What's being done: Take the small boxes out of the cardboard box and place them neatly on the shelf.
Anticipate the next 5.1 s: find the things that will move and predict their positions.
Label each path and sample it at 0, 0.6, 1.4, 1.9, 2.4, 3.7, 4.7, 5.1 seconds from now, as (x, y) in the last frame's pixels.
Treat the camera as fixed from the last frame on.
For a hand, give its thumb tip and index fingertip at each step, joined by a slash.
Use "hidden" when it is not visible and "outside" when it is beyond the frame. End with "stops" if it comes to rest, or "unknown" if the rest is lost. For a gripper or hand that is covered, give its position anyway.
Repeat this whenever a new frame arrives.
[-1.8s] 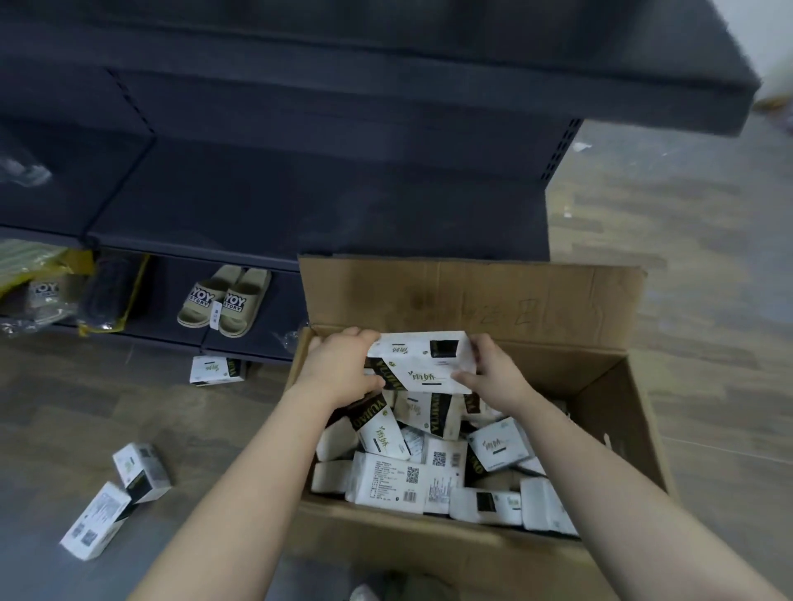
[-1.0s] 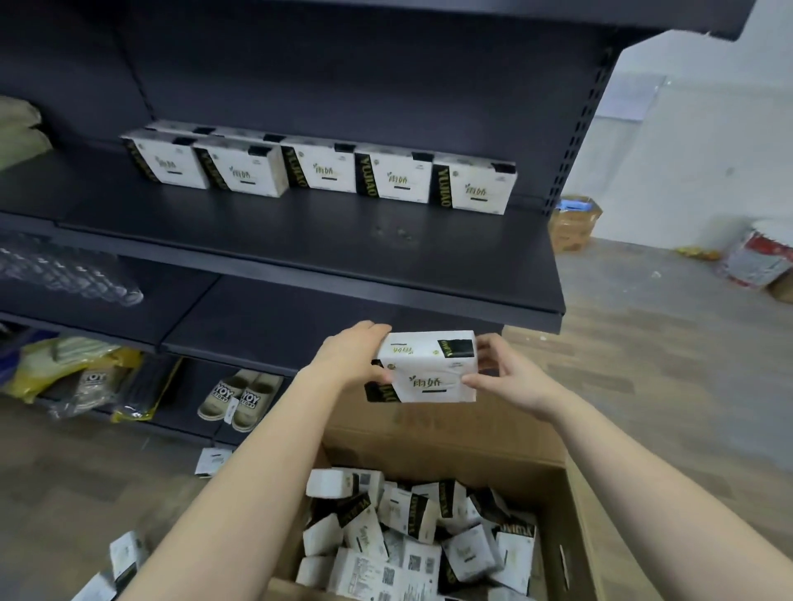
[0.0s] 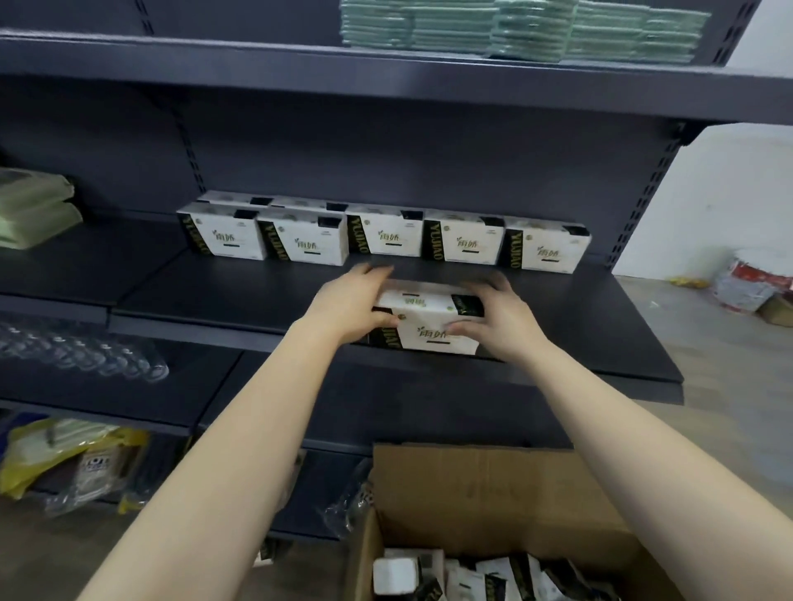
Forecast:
white and black tissue pack: (428, 318) (388, 273) (378, 244) stops
left hand: (399, 320)/(392, 259) (342, 310)/(335, 283) (342, 290)/(340, 264) (371, 311)/(371, 283) (461, 388)/(454, 338) (527, 525)/(505, 475) outside/(458, 568) outside/(451, 570)
right hand: (444, 330)/(460, 282) (407, 280)/(422, 253) (395, 251)/(407, 230) (413, 281)/(429, 249) (489, 365)/(496, 332) (576, 572)/(573, 524) outside/(507, 574) outside/(500, 572)

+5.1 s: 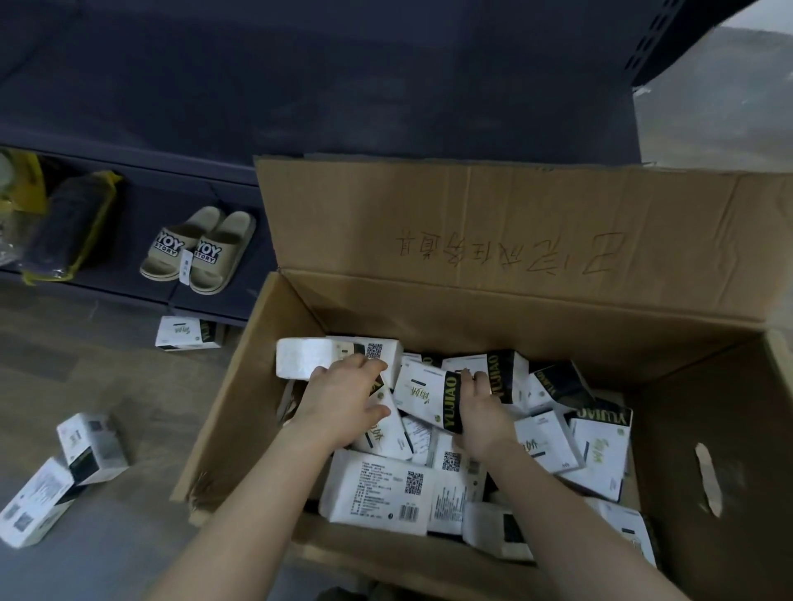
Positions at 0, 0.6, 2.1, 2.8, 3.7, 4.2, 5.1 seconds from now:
white and black tissue pack: (430, 395) (459, 372) hidden hidden hidden hidden outside
left hand: (390, 400)/(387, 356) (409, 403)/(403, 337) unknown
right hand: (463, 433)/(469, 367) (503, 436)/(517, 343) unknown

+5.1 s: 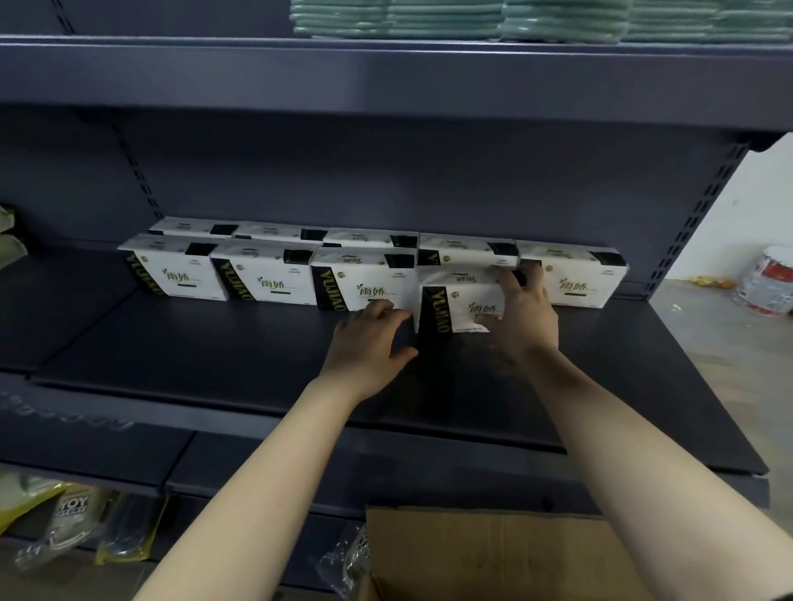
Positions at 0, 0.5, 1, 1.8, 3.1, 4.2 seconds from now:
left hand: (416, 344)/(409, 307) (418, 343)/(411, 307) (418, 349)/(412, 313) (537, 442)/(526, 388) outside outside
right hand: (479, 318)/(496, 270) (487, 314)/(504, 269) (485, 314)/(496, 302) (566, 419)/(569, 386) outside outside

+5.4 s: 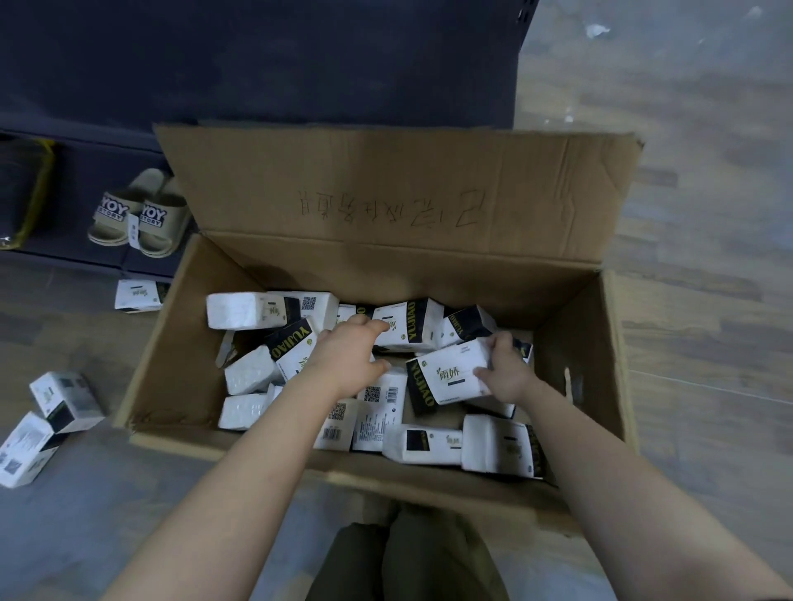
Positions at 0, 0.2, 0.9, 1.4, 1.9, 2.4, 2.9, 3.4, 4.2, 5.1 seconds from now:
white and black tissue pack: (450, 374) (454, 359) (567, 147) outside hidden hidden hidden outside outside outside
left hand: (389, 360)/(387, 319) (394, 346)/(392, 296) (434, 151)/outside unknown
right hand: (478, 369)/(490, 346) (489, 356)/(509, 324) (715, 181)/(698, 84) outside unknown

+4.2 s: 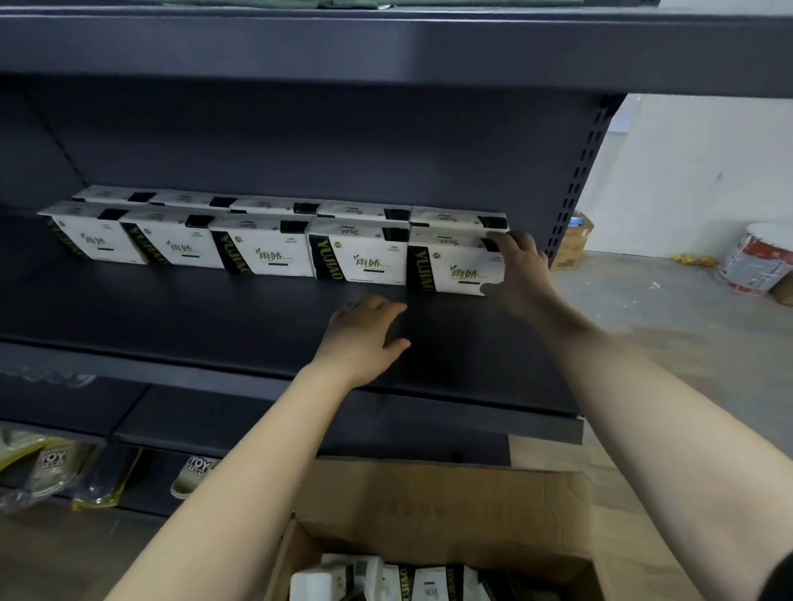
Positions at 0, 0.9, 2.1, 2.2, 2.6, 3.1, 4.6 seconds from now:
left hand: (409, 335)/(405, 298) (482, 485)/(466, 428) outside/(445, 567) outside/(453, 569) outside/(465, 599) outside outside
right hand: (485, 291)/(492, 236) (530, 468)/(532, 423) outside outside outside outside outside

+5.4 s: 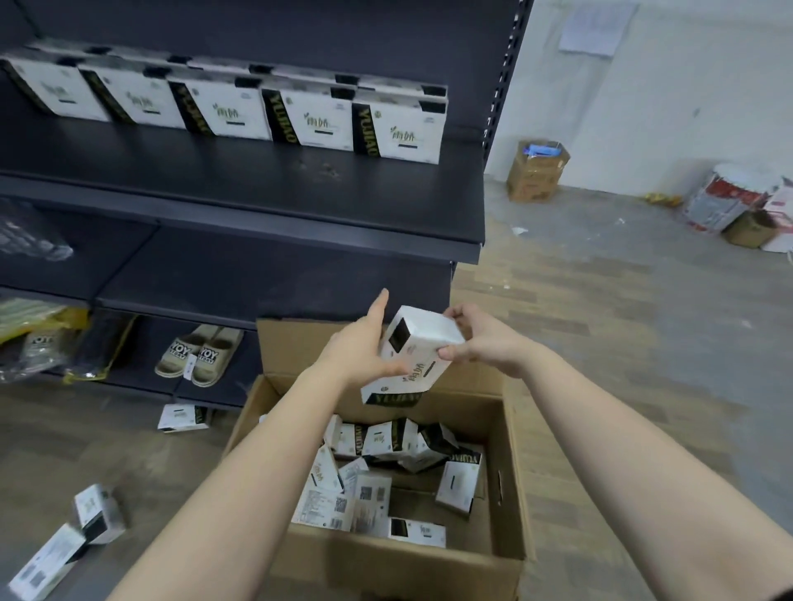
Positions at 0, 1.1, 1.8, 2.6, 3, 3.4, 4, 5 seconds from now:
white and black tissue pack: (411, 356) (412, 254) (270, 185) (83, 183) outside outside outside outside
left hand: (410, 373)/(384, 285) (397, 257)/(386, 209) (265, 190)/(262, 143) (83, 189)/(95, 145) outside outside outside outside
right hand: (436, 356)/(441, 320) (430, 269)/(425, 218) (299, 203)/(312, 147) (127, 197)/(144, 144) (36, 197)/(48, 141) outside/(12, 85) (18, 119)/(37, 71) (41, 138)/(56, 86)

